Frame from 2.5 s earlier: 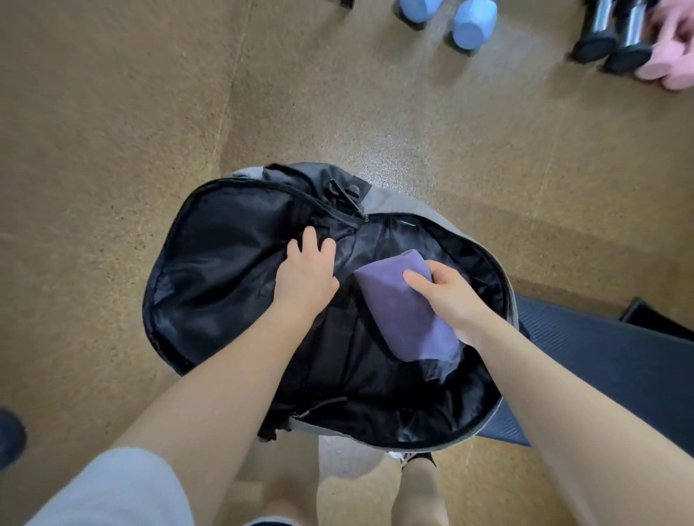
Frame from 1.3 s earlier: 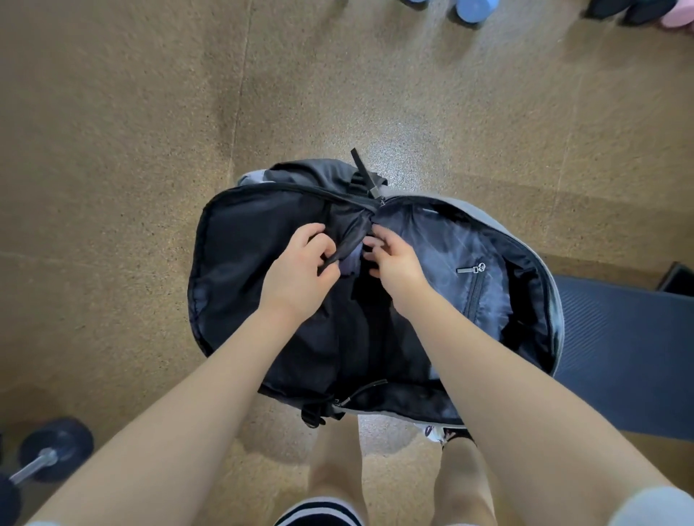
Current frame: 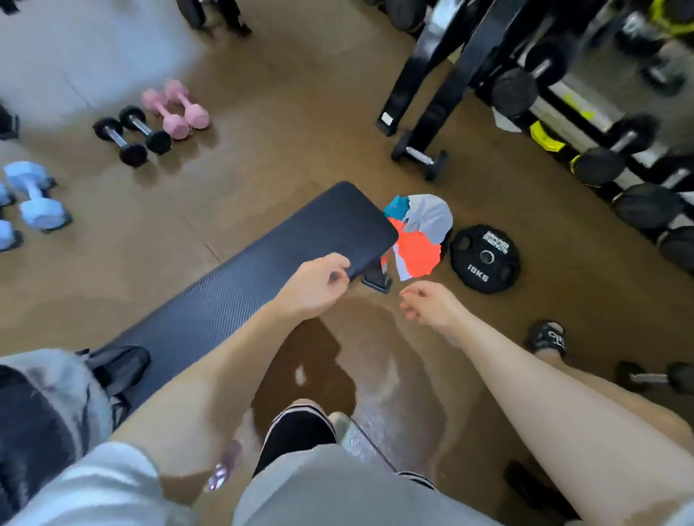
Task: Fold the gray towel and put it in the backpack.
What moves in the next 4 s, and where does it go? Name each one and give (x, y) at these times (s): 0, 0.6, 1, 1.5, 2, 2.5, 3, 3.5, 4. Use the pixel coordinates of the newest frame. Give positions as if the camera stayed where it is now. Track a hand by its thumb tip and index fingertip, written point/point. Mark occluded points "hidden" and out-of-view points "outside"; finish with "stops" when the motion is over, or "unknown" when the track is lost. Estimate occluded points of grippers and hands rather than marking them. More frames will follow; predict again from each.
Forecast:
gray towel: (428, 216) (428, 216) (428, 216) (427, 213) (452, 182) (460, 126) (432, 116) (477, 137) (515, 130)
left hand: (343, 274)/(348, 270) (438, 152)/(441, 155) (441, 173)/(443, 173) (420, 208)/(419, 207) (440, 186)/(441, 180) (451, 108)/(449, 113) (452, 54)/(447, 60) (478, 106)/(486, 111) (533, 86)/(544, 91)
right hand: (405, 298)/(400, 302) (474, 184)/(469, 189) (465, 192)/(463, 194) (440, 214)/(444, 208) (459, 173)/(459, 176) (473, 95)/(466, 104) (441, 76)/(439, 74) (494, 105)/(488, 106) (537, 73)/(527, 80)

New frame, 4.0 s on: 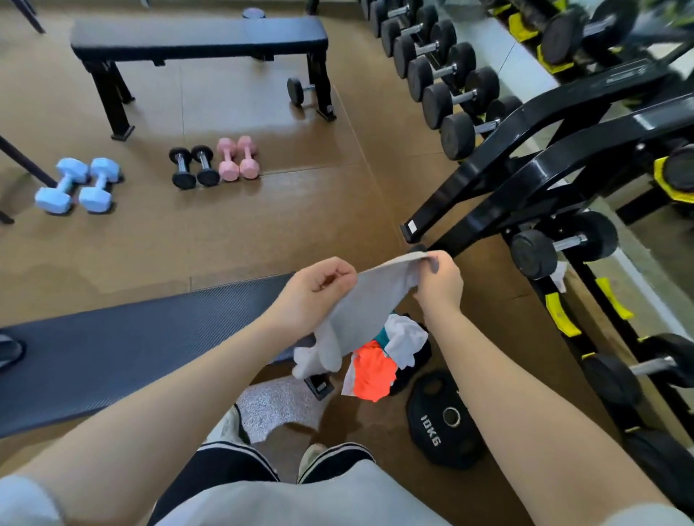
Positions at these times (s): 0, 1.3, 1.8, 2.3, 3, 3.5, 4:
gray towel: (360, 309) (89, 351) (76, 360) (93, 353) (157, 333) (145, 333) (115, 351)
left hand: (352, 276)/(355, 287) outside (107, 356)/(105, 342) (216, 368)/(190, 340) (262, 304)/(230, 284) (122, 358)/(103, 357) (56, 398)/(52, 406)
right hand: (427, 257)/(416, 259) (37, 309)/(33, 310) (159, 300)/(160, 303) (228, 322)/(234, 319) (268, 264)/(273, 257) (148, 315)/(149, 316) (57, 353)/(43, 358)

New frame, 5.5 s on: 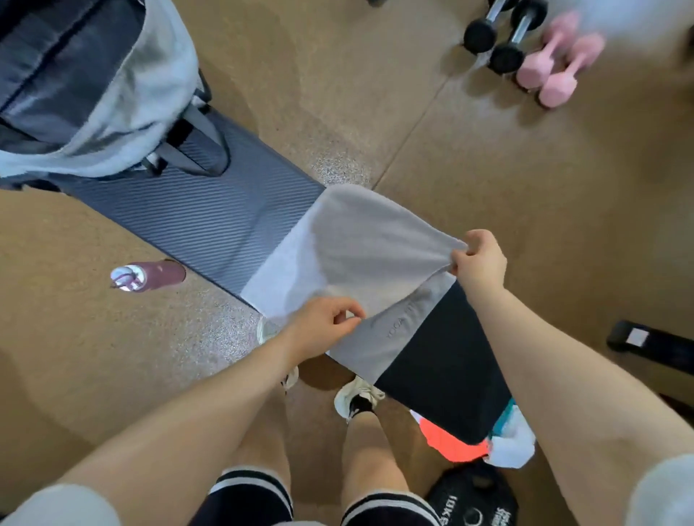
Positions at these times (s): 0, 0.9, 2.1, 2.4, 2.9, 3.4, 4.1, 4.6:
gray towel: (352, 266) (370, 290) (366, 280) (363, 280) (363, 287) (363, 296) (335, 342) (355, 318)
left hand: (357, 316)/(363, 318) (374, 211)/(382, 205) (355, 191)/(347, 173) (301, 266)/(290, 245) (279, 299)/(270, 303) (270, 305)/(260, 312) (229, 332)/(239, 314) (315, 249)/(316, 251)
right hand: (459, 255)/(461, 239) (450, 269)/(449, 275) (457, 262)/(460, 261) (401, 348)/(401, 350) (395, 365)/(400, 374) (392, 376)/(396, 377) (377, 459)/(382, 428) (429, 358)/(420, 357)

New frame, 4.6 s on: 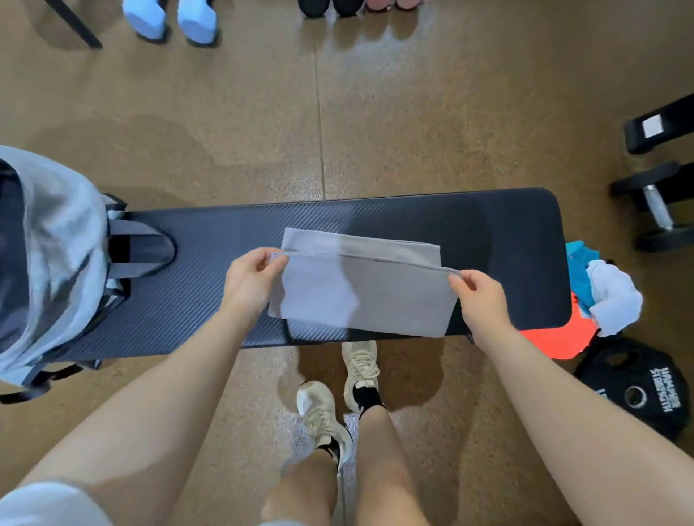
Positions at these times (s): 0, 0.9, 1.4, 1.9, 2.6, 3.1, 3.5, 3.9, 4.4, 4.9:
gray towel: (361, 285) (359, 274) (361, 277) (353, 273) (331, 270) (336, 258) (350, 263) (352, 268) (286, 274) (10, 276)
left hand: (283, 254)/(287, 256) (337, 280)/(329, 254) (357, 305)/(341, 252) (380, 296)/(381, 256) (319, 274)/(311, 250) (322, 277)/(315, 274) (366, 292)/(363, 282) (331, 319)/(324, 287) (293, 285)/(270, 252) (25, 269)/outside
right hand: (454, 272)/(446, 277) (343, 293)/(350, 261) (426, 285)/(450, 266) (410, 277)/(417, 272) (343, 324)/(355, 266) (334, 308)/(345, 251) (383, 291)/(355, 258) (382, 294)/(356, 277) (300, 272)/(292, 268) (39, 276)/(25, 260)

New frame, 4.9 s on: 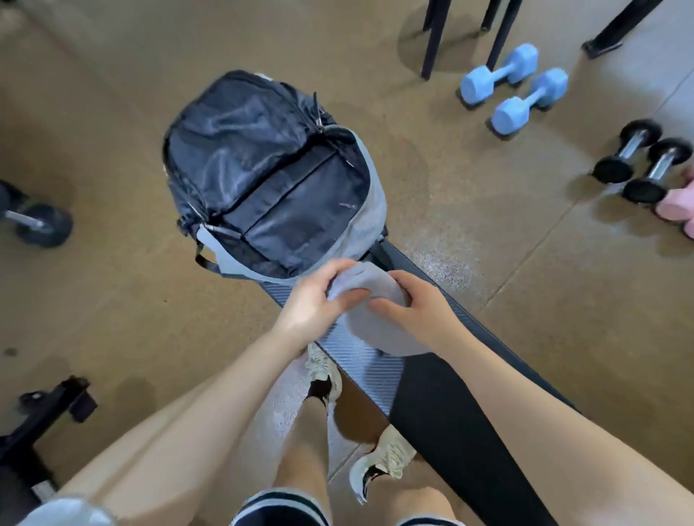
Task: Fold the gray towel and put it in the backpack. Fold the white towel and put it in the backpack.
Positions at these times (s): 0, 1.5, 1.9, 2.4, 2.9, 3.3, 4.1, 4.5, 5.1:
gray towel: (374, 306) (262, 177) (255, 171) (265, 183) stops
gray backpack with black lining: (273, 179) (291, 197) (296, 206) (287, 215) (274, 165) stops
left hand: (369, 291)/(366, 268) (221, 126)/(224, 124) (217, 133)/(220, 130) (259, 194)/(255, 186) (429, 279)/(438, 270) outside outside outside outside
right hand: (367, 298)/(370, 283) (284, 174)/(300, 186) (261, 173)/(259, 168) (308, 196)/(305, 197) (496, 326)/(483, 327) outside outside outside outside

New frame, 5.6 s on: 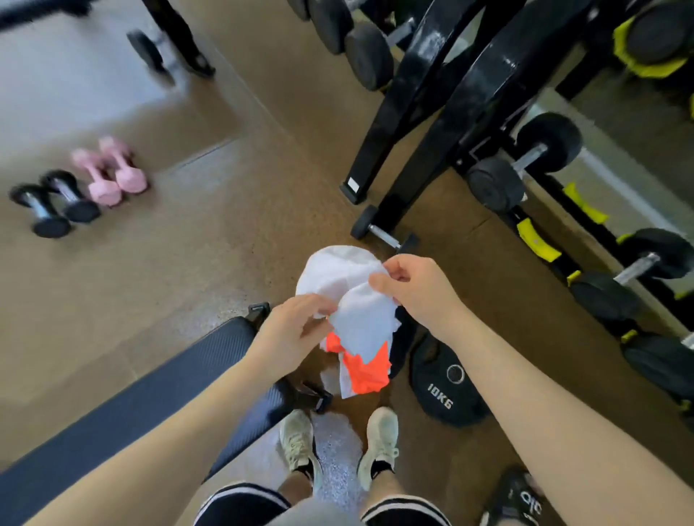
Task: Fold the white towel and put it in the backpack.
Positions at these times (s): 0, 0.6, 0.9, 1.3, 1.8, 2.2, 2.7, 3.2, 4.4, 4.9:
white towel: (349, 295) (273, 405) (265, 519) outside outside outside outside (147, 517) (157, 424) outside
left hand: (333, 321)/(335, 310) (257, 356)/(264, 365) (212, 515)/(220, 523) outside outside outside outside outside outside outside
right hand: (369, 274)/(372, 276) (277, 344)/(283, 352) (223, 516)/(232, 499) outside outside outside outside (166, 439)/(168, 436) (98, 489)/(98, 479) outside

